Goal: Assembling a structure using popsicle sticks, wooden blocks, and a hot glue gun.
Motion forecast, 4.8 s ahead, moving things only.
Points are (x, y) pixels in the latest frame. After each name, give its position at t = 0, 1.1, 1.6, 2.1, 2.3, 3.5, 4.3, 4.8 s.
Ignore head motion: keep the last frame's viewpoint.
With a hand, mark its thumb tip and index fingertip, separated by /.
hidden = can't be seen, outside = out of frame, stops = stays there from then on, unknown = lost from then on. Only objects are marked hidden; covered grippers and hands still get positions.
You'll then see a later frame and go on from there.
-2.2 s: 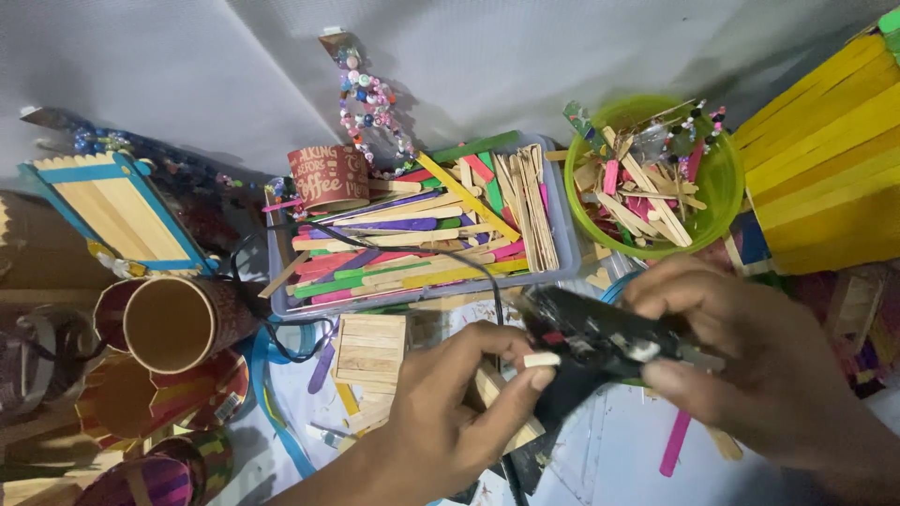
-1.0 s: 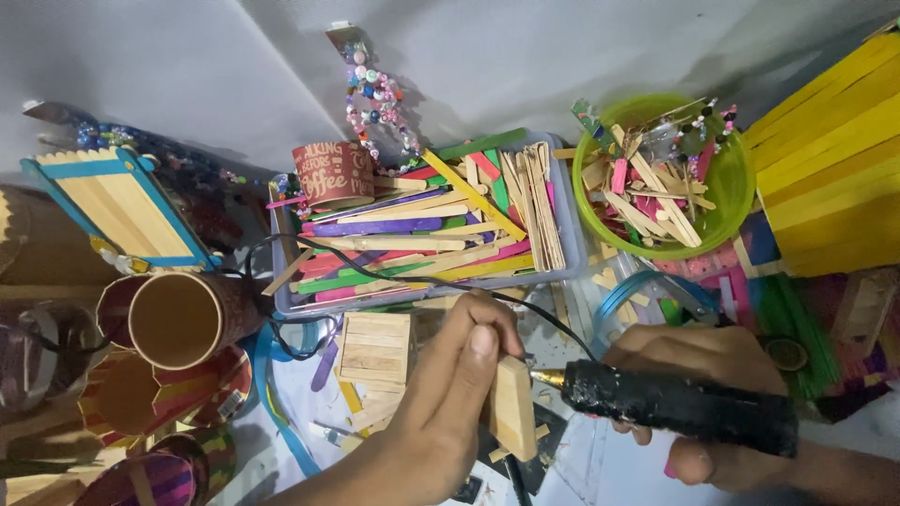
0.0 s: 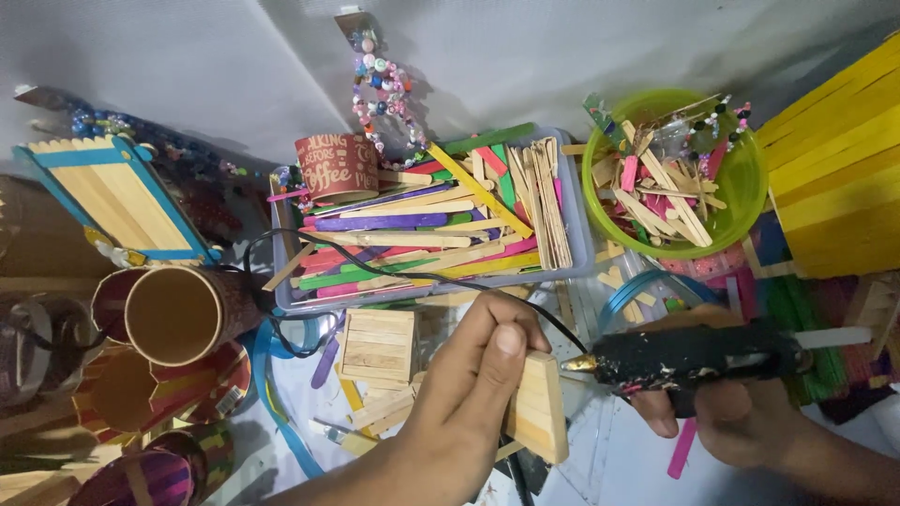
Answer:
black hot glue gun: (686, 358) (684, 351) (696, 339) (688, 338) (699, 354) (714, 349) (614, 398) (585, 377)
square popsicle-stick block: (537, 406) (527, 389) (525, 387) (522, 380) (527, 383) hidden (474, 368) (474, 368)
left hand: (510, 323)/(540, 352) (497, 309)/(530, 338) (495, 308)/(528, 337) (493, 307)/(522, 331) (500, 309)/(523, 334) (596, 424)/(579, 382) (573, 410)/(601, 351) (539, 379)/(559, 334)
right hand: (726, 398)/(656, 417) (748, 358)/(620, 340) (720, 345)/(655, 398) (727, 341)/(604, 347) (710, 373)/(594, 361) (719, 387)/(638, 365) (628, 454)/(568, 322) (624, 448)/(633, 405)

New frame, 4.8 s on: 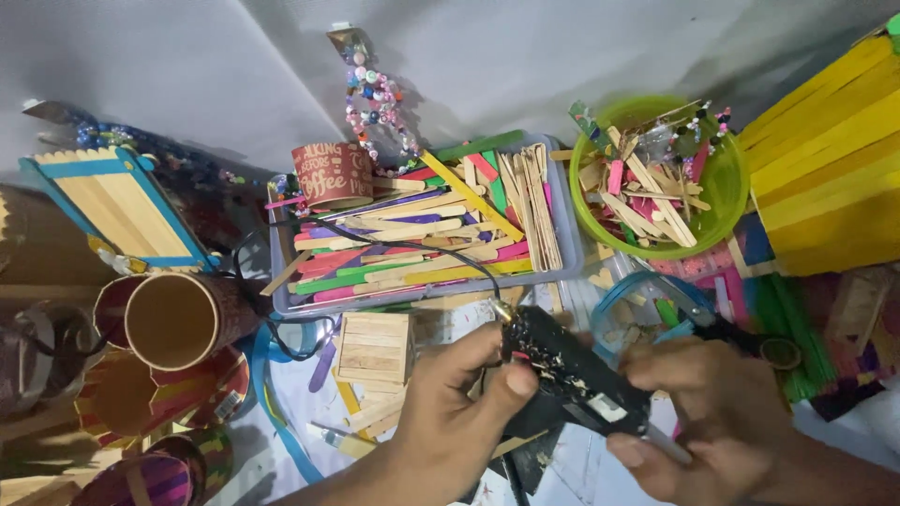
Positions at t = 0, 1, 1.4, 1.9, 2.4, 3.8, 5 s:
black hot glue gun: (574, 374) (649, 313) (656, 289) (709, 257) (635, 237) (672, 216) (578, 303)
left hand: (525, 373)/(547, 331) (526, 376)/(547, 365) (515, 389)/(509, 408) (494, 373)/(545, 355) (516, 402)/(523, 404) (528, 396)/(523, 372) (602, 367)/(537, 268)
right hand: (614, 444)/(624, 402) (699, 362)/(729, 295) (721, 339)/(731, 283) (734, 331)/(764, 282) (672, 286)/(696, 241) (712, 285)/(736, 215) (651, 349)/(644, 349)

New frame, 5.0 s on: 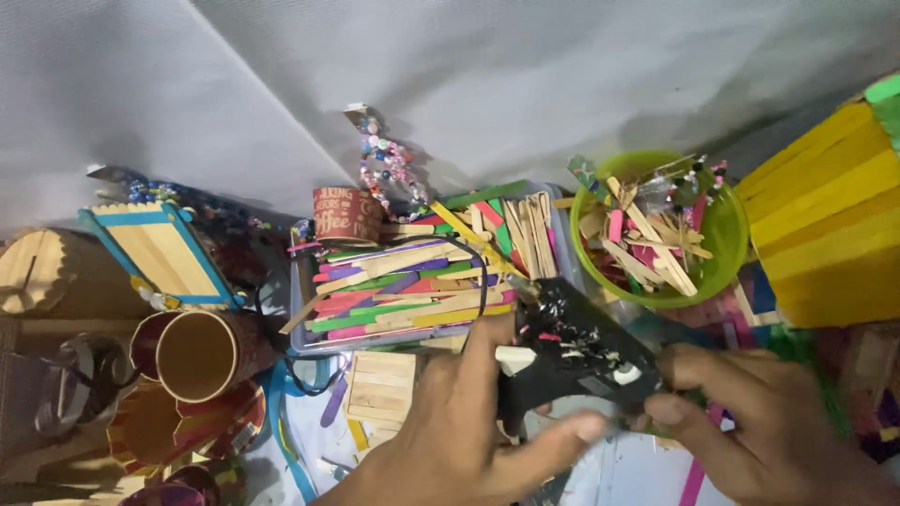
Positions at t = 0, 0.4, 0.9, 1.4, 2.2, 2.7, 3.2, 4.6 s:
black hot glue gun: (577, 353) (565, 340) (578, 352) (579, 362) (576, 365) (566, 349) (571, 357) (608, 385)
left hand: (593, 423)/(533, 321) (568, 378)/(535, 363) (568, 392)/(563, 399) (574, 416)/(587, 363) (578, 415)/(602, 362) (576, 394)/(584, 391) (560, 395)/(535, 440) (618, 458)/(628, 398)
right hand: (653, 399)/(648, 399) (637, 389)/(628, 431) (648, 408)/(630, 416) (646, 405)/(629, 421) (642, 401)/(624, 425) (647, 410)/(612, 417) (646, 416)/(619, 439) (609, 434)/(597, 351)

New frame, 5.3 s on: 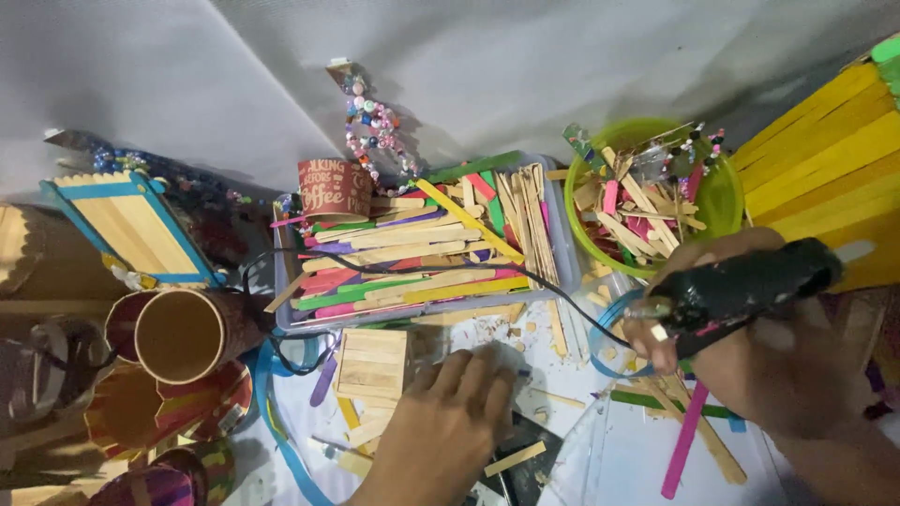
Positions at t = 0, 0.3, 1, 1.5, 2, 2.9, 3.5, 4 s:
black hot glue gun: (738, 291) (738, 296) (781, 336) (775, 344) (749, 366) (729, 344) (725, 351) (744, 357)
square popsicle-stick block: hidden (512, 411) (582, 386) (559, 392) (550, 390) (560, 378) (565, 383) (566, 385)
left hand: (500, 406)/(500, 378) (493, 406)/(495, 377) (581, 395)/(591, 366) (547, 374)/(568, 338) (528, 349)/(560, 334) (534, 344)/(563, 324) (539, 349)/(568, 329) (541, 351)/(568, 331)
right hand: (779, 302)/(735, 308) (714, 332)/(670, 301) (769, 364)/(726, 372) (687, 385)/(664, 351) (668, 391)/(639, 375) (647, 368)/(652, 338) (641, 368)/(653, 373) (642, 366)/(659, 361)

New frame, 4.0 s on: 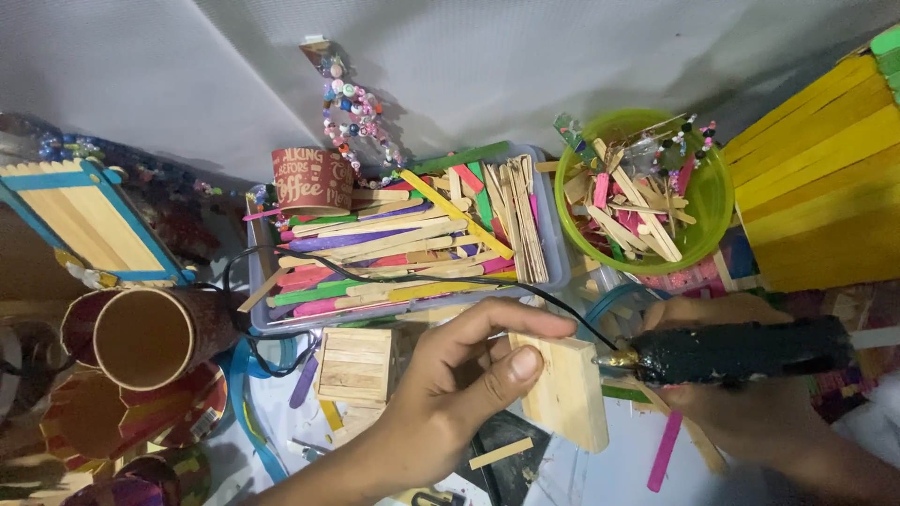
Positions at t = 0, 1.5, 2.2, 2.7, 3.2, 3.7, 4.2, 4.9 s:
black hot glue gun: (734, 353) (721, 362) (717, 367) (718, 370) (712, 370) (734, 377) (719, 393) (718, 383)
square popsicle-stick block: (561, 389) (540, 376) (541, 373) (539, 380) (537, 380) (519, 390) (530, 394) (529, 402)
left hand: (535, 354)/(562, 332) (516, 340)/(545, 319) (516, 339)/(546, 319) (516, 344)/(547, 326) (515, 343)/(544, 326) (497, 340)/(533, 326) (514, 345)/(548, 338) (513, 349)/(545, 342)
right hand: (633, 362)/(649, 357) (625, 360)/(663, 348) (637, 361)/(645, 357) (629, 360)/(643, 357) (629, 368)/(635, 359) (641, 358)/(651, 347) (628, 395)/(634, 368) (635, 384)/(631, 351)

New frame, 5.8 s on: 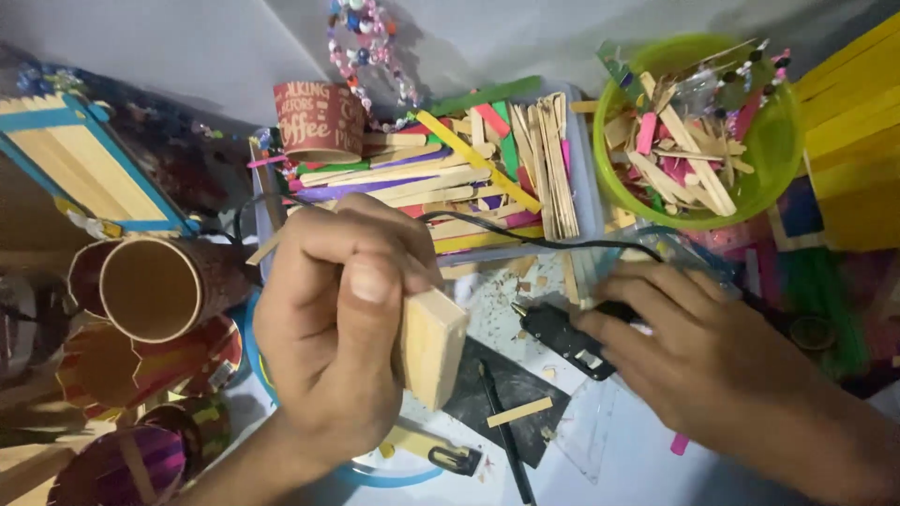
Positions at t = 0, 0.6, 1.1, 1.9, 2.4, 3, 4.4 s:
black hot glue gun: (574, 339) (615, 334) stops
square popsicle-stick block: (430, 346) (409, 317) (439, 309) (546, 337) (558, 381) (564, 360) (562, 351)
short plain popsicle stick piece: (519, 412) (517, 427) (621, 415) (650, 341) (623, 379) (614, 375) (599, 370)
left hand: (378, 267)/(405, 276) (343, 217)/(398, 244) (452, 251)/(439, 234) (565, 329)/(573, 271) (557, 359)/(567, 338) (614, 412)/(571, 339) (608, 394)/(576, 338)
right hand: (622, 346)/(579, 325) (523, 448)/(528, 412) (640, 431)/(622, 402) (644, 366)/(673, 333) (637, 394)/(651, 371) (621, 390)/(624, 369) (610, 388)/(608, 360)

